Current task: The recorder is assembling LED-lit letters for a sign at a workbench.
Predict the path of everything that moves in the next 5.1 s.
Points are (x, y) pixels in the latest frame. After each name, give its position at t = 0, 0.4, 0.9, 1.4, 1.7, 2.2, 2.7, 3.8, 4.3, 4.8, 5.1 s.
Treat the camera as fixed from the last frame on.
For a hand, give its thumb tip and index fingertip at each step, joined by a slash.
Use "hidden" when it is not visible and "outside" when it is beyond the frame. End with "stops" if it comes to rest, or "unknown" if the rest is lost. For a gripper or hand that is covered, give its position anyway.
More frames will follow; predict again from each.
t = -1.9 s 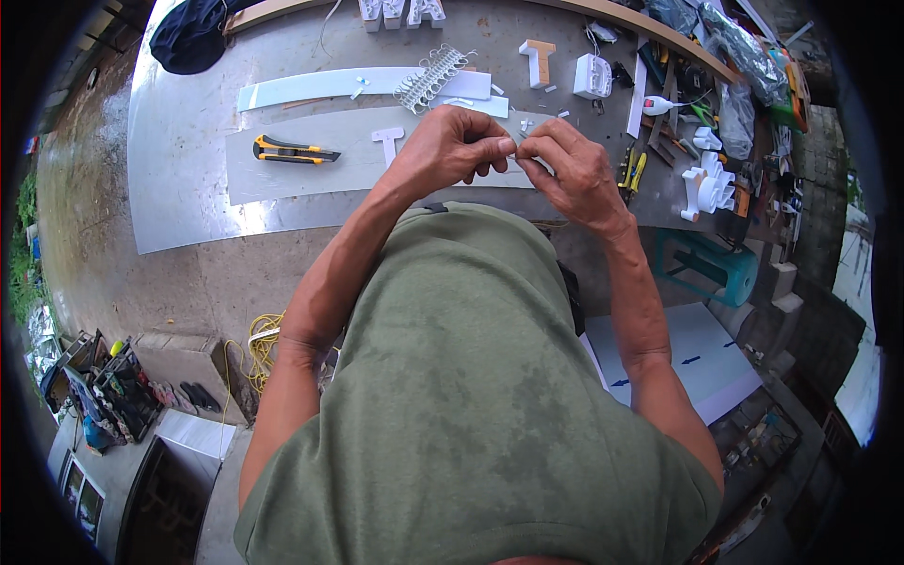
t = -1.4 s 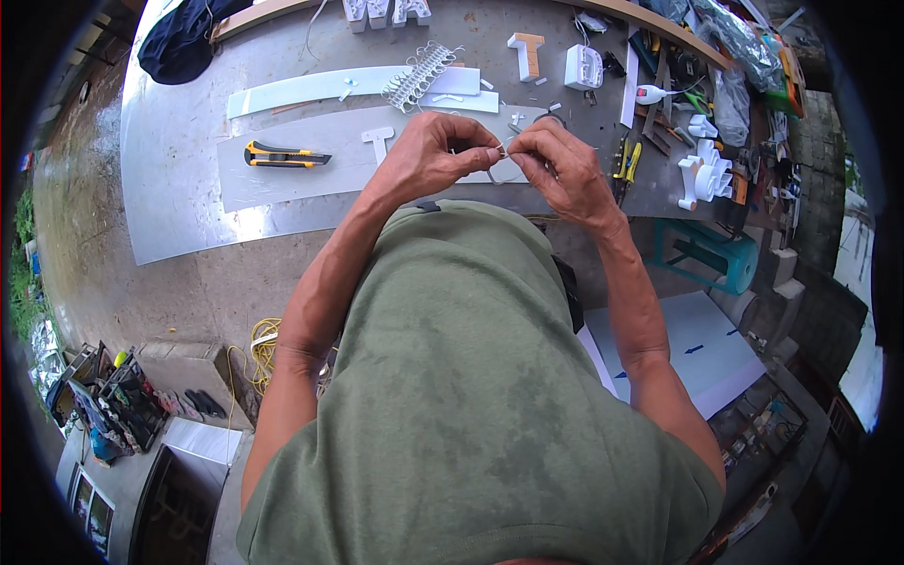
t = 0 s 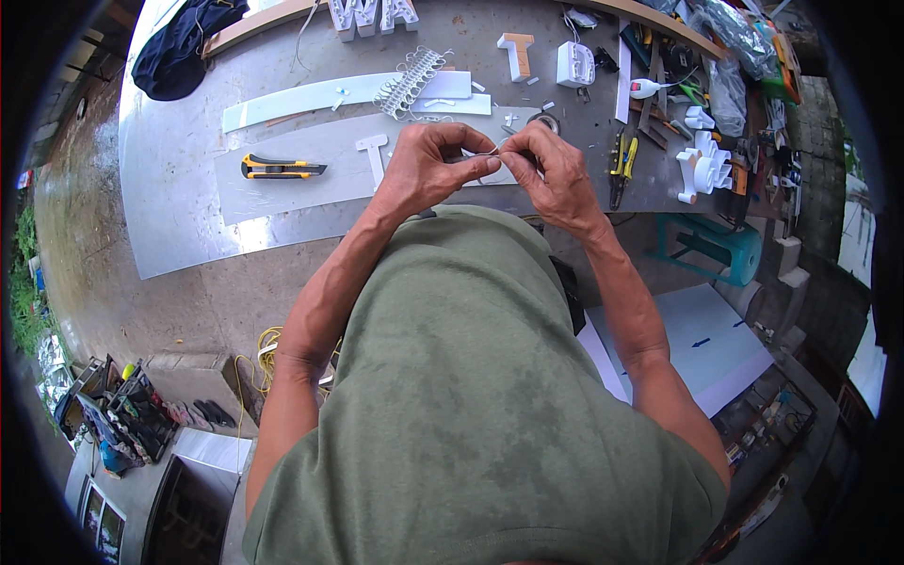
white LED module with thin wire leads: (492, 154) (492, 149) (473, 159) (482, 151) (477, 155) (474, 162) (477, 163) (482, 161) (473, 164) (480, 171) (482, 174)
left hand: (498, 166)/(489, 155) (492, 158)/(490, 151) (467, 139)/(479, 149) (490, 160)/(486, 154) (489, 160)/(485, 153) (473, 161)/(476, 159) (479, 164)/(479, 162) (484, 168)/(480, 162) (476, 173)/(475, 171) stops
right hand: (508, 157)/(513, 154) (507, 154)/(512, 152) (503, 155)/(506, 154) (503, 153)/(508, 154) (497, 156)/(499, 161) (497, 170)/(500, 151) (500, 168)/(501, 154) (500, 166)/(502, 160) (498, 175)/(496, 164) (496, 183)/(497, 169) (498, 184)/(497, 170)

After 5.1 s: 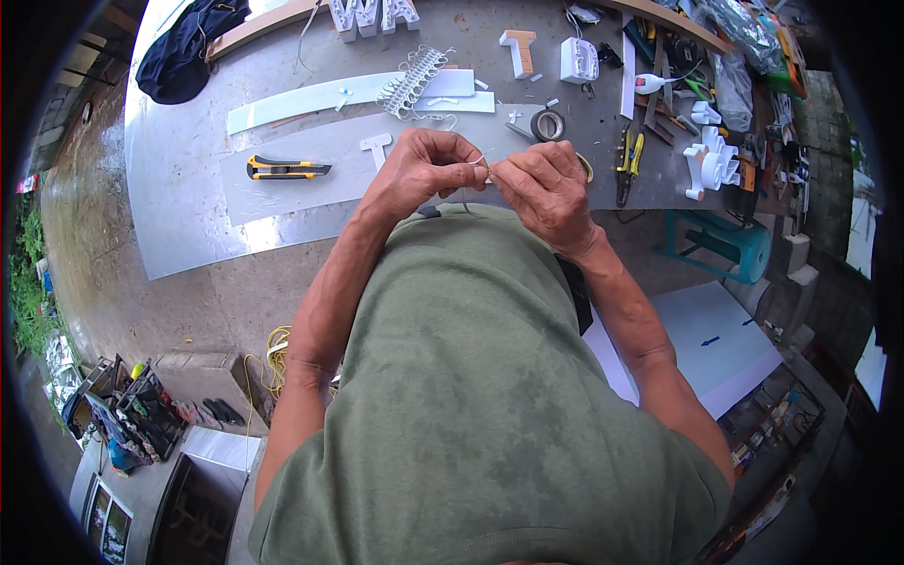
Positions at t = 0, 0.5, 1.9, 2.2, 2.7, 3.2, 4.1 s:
right hand: (501, 181)/(500, 168) (499, 164)/(496, 163) (499, 174)/(501, 153) (496, 176)/(502, 163) (495, 176)/(503, 153) (507, 158)/(494, 165) (498, 168)/(502, 156)

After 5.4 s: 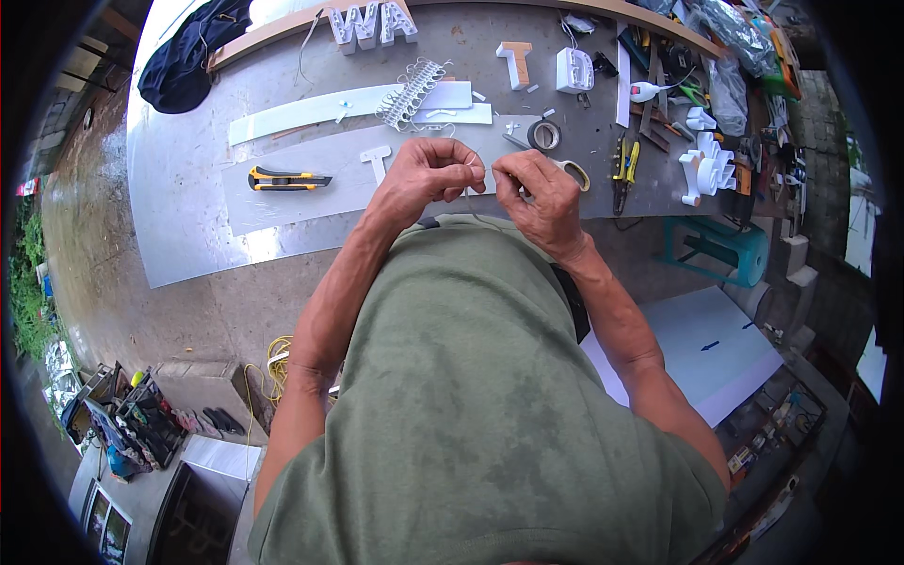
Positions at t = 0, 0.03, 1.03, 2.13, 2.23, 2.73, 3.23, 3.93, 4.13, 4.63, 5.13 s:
white LED module with thin wire leads: (477, 174) (477, 174) (474, 178) (477, 168) (475, 166) (454, 162) (454, 163) (460, 160) (459, 162) (457, 165) (465, 166)
left hand: (477, 175)/(479, 173) (477, 175)/(479, 173) (476, 178)/(477, 178) (472, 167)/(474, 168) (470, 163)/(473, 164) (458, 153)/(463, 152) (463, 156)/(465, 157) (450, 151)/(453, 154) (450, 151)/(454, 155) (452, 154)/(455, 160) (463, 153)/(467, 154)
right hand: (503, 176)/(502, 167) (503, 176)/(502, 168) (492, 178)/(484, 169) (486, 165)/(482, 153) (484, 164)/(480, 149) (472, 168)/(469, 144) (478, 161)/(474, 148) (484, 186)/(474, 156) (485, 183)/(478, 165) (481, 166)/(472, 158) (478, 167)/(477, 162)

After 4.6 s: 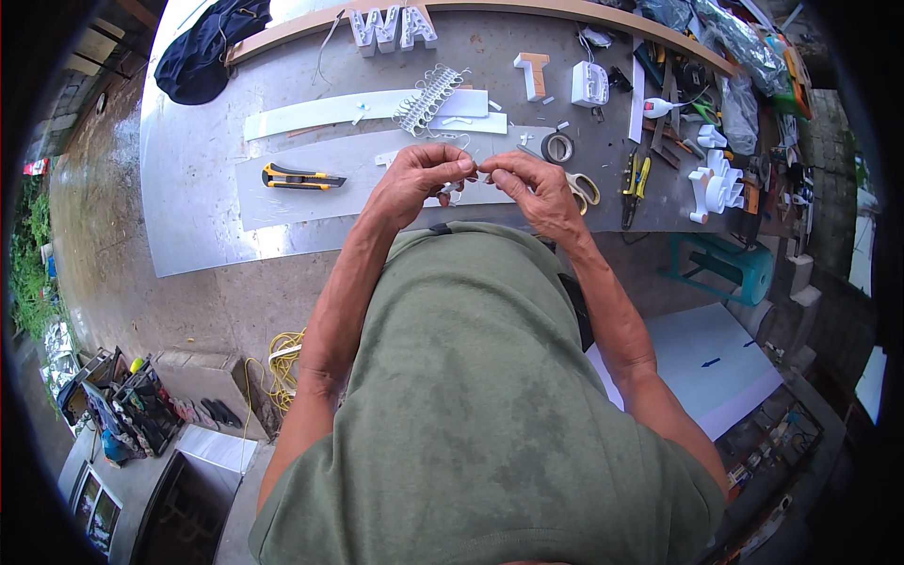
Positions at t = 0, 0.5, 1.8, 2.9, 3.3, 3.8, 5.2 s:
white LED module with thin wire leads: (472, 174) (479, 175) (486, 181) (498, 176) (493, 184) (494, 187) (480, 186)
left hand: (467, 163)/(469, 169) (479, 163)/(482, 164) (489, 183)/(482, 181) (500, 180)/(496, 172) (489, 185)/(489, 185) (491, 191)/(491, 189) (479, 192)/(482, 195)
right hand: (495, 177)/(487, 168) (492, 177)/(492, 172) (501, 182)/(499, 174) (508, 173)/(512, 170) (504, 180)/(507, 177) (500, 182)/(504, 180) (507, 202)/(496, 182)

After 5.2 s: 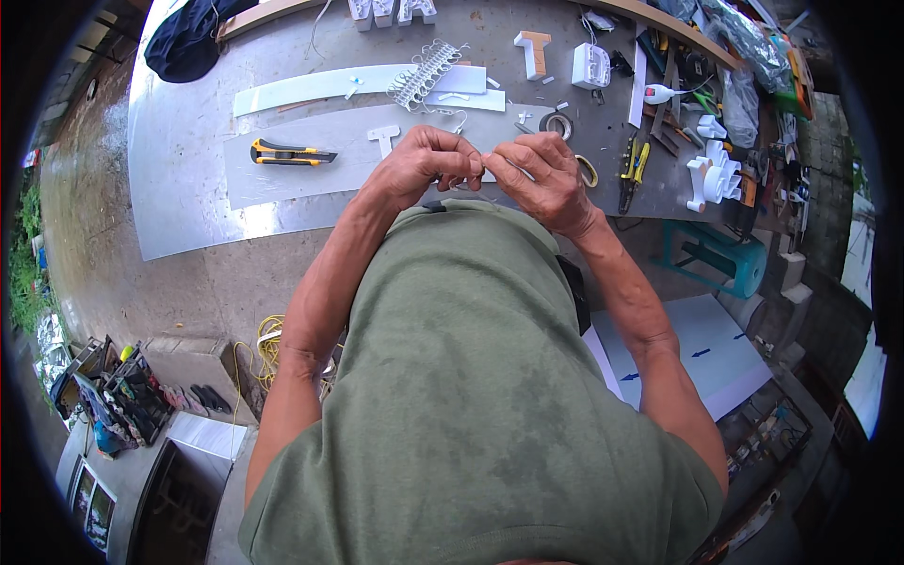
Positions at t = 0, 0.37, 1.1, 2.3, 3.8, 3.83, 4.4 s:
right hand: (505, 178)/(494, 157) (498, 174)/(493, 159) (504, 168)/(489, 153) (491, 172)/(492, 164) (489, 168)/(494, 168) (488, 166)/(491, 167) (492, 159)/(488, 148)

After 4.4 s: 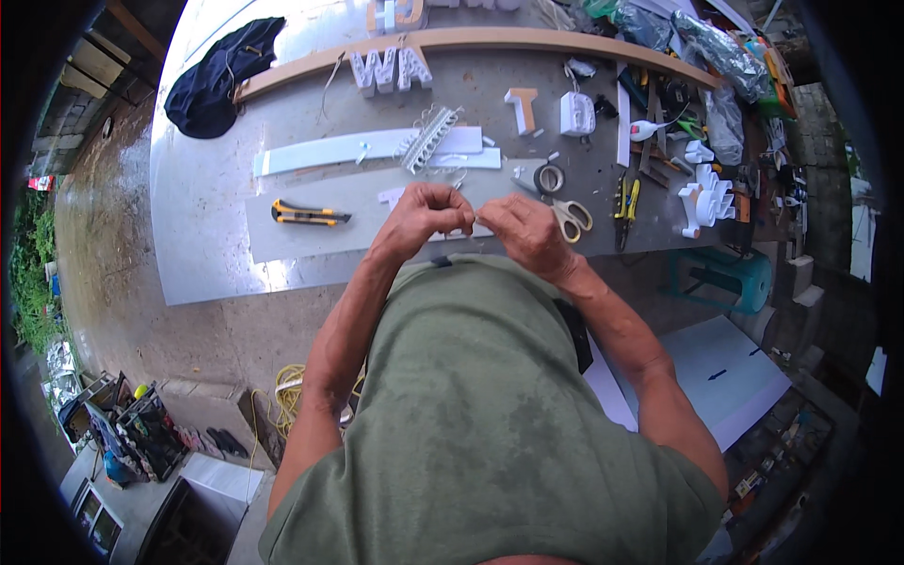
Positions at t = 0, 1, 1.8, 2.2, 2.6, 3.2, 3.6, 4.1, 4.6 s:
left hand: (466, 220)/(468, 221) (465, 219)/(468, 220) (467, 217)/(471, 217) (470, 213)/(472, 215) (467, 220)/(471, 223) (473, 218)/(477, 217) (470, 212)/(471, 210) (465, 201)/(466, 200) (457, 201)/(460, 202)
right hand: (487, 222)/(483, 213) (483, 214)/(482, 222) (490, 217)/(493, 211) (487, 208)/(488, 200) (488, 215)/(477, 210) (484, 212)/(483, 208) (482, 208)/(484, 200) (478, 214)/(474, 197) (477, 208)/(472, 194)

